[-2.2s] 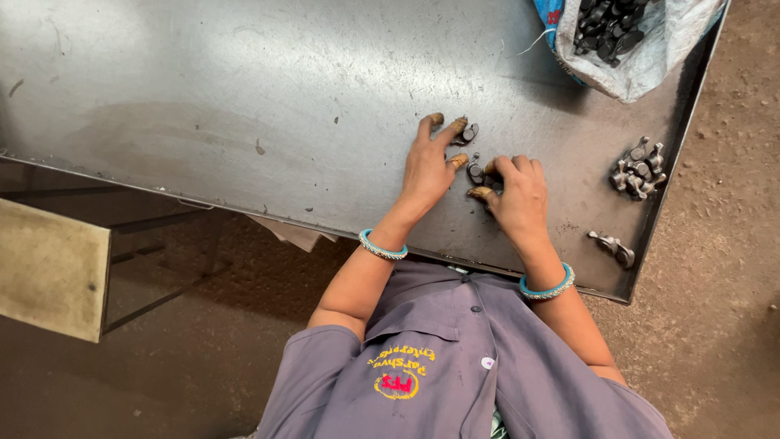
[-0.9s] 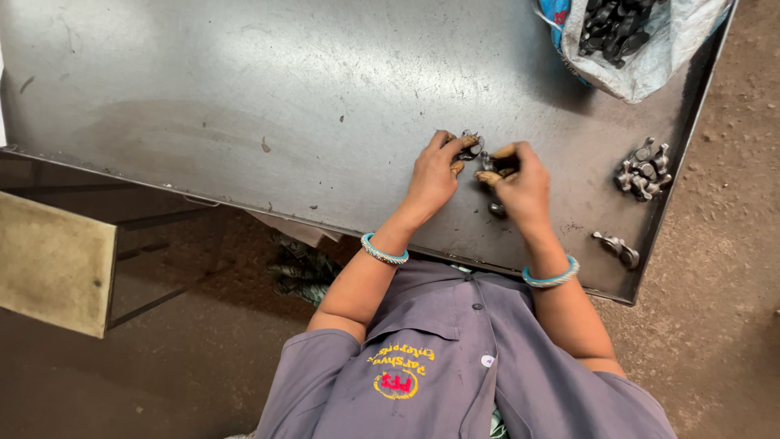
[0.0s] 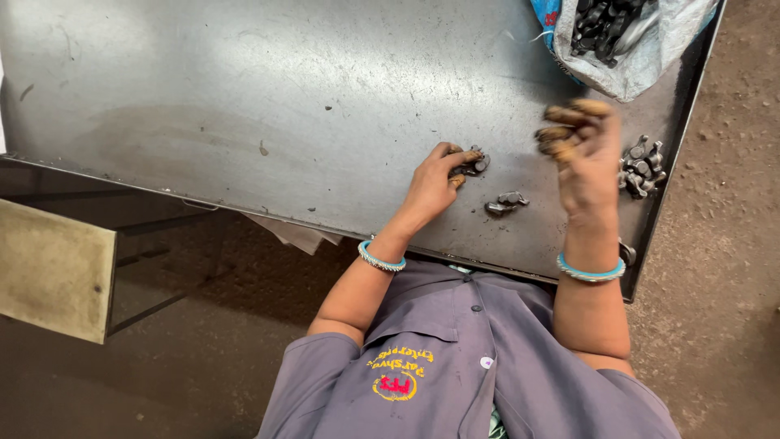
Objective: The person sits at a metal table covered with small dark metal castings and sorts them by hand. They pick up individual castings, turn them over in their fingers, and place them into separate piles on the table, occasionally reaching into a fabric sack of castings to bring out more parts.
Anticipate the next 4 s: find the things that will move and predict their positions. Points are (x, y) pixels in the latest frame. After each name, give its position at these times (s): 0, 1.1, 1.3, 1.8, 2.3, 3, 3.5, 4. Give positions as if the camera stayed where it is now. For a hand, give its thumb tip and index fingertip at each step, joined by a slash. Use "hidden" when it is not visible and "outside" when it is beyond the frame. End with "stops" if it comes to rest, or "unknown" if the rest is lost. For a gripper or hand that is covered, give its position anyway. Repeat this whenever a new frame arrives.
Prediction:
small dark metal casting: (477, 165) (497, 202) (582, 83) hidden hidden hidden hidden hidden
small dark metal casting: hidden (469, 156) (469, 156) (491, 163) (518, 194) hidden hidden hidden
left hand: (461, 179)/(475, 153) (472, 179)/(476, 168) (444, 165)/(445, 149) (440, 165)/(439, 148) (446, 173)/(448, 156) (465, 183)/(466, 168) (495, 216)/(494, 201) (483, 212)/(484, 204)
right hand: (545, 144)/(567, 112) (509, 191)/(504, 184) (553, 131)/(565, 114) (488, 168)/(500, 152) (526, 186)/(519, 181) (524, 209)/(513, 195) (525, 211)/(533, 190) (521, 212)/(519, 202)

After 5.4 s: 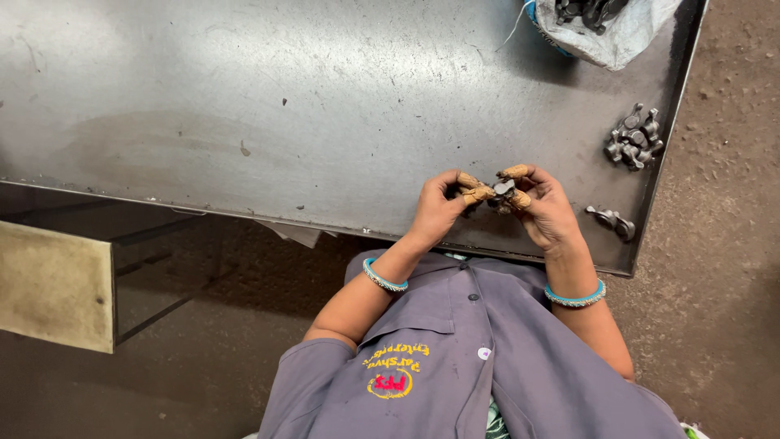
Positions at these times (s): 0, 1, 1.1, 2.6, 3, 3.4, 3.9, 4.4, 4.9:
left hand: (482, 193)/(481, 188) (465, 204)/(460, 182) (470, 215)/(472, 190) (484, 213)/(488, 187) (483, 210)/(489, 188) (482, 210)/(487, 190) (382, 236)/(377, 231) (330, 249)/(325, 253) (350, 225)/(342, 217)
right hand: (514, 191)/(511, 173) (542, 136)/(579, 103) (551, 146)/(595, 106) (568, 226)/(579, 210) (570, 176)/(601, 145) (575, 162)/(601, 135) (541, 180)/(559, 160) (529, 170)/(542, 150) (531, 146)/(540, 129)

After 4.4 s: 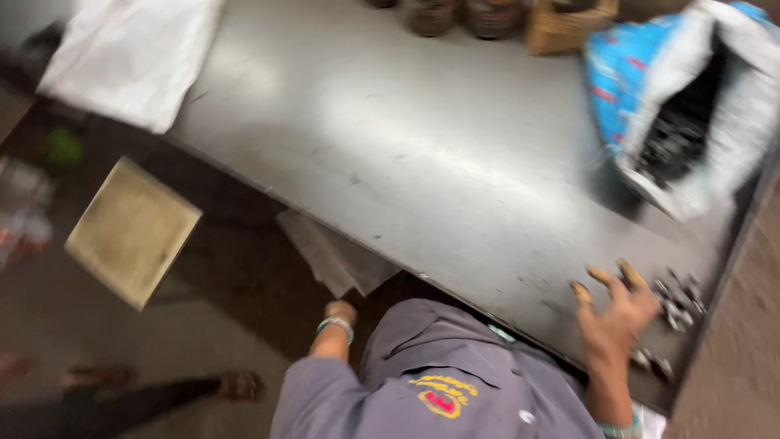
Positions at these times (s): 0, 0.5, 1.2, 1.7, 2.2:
left hand: (362, 299)/(356, 302) (390, 283)/(385, 274) (486, 292)/(480, 280) (512, 315)/(517, 299) (521, 323)/(522, 298)
right hand: (576, 291)/(593, 277) (582, 273)/(594, 260) (538, 278)/(542, 261) (522, 297)/(523, 290) (493, 276)/(480, 269)

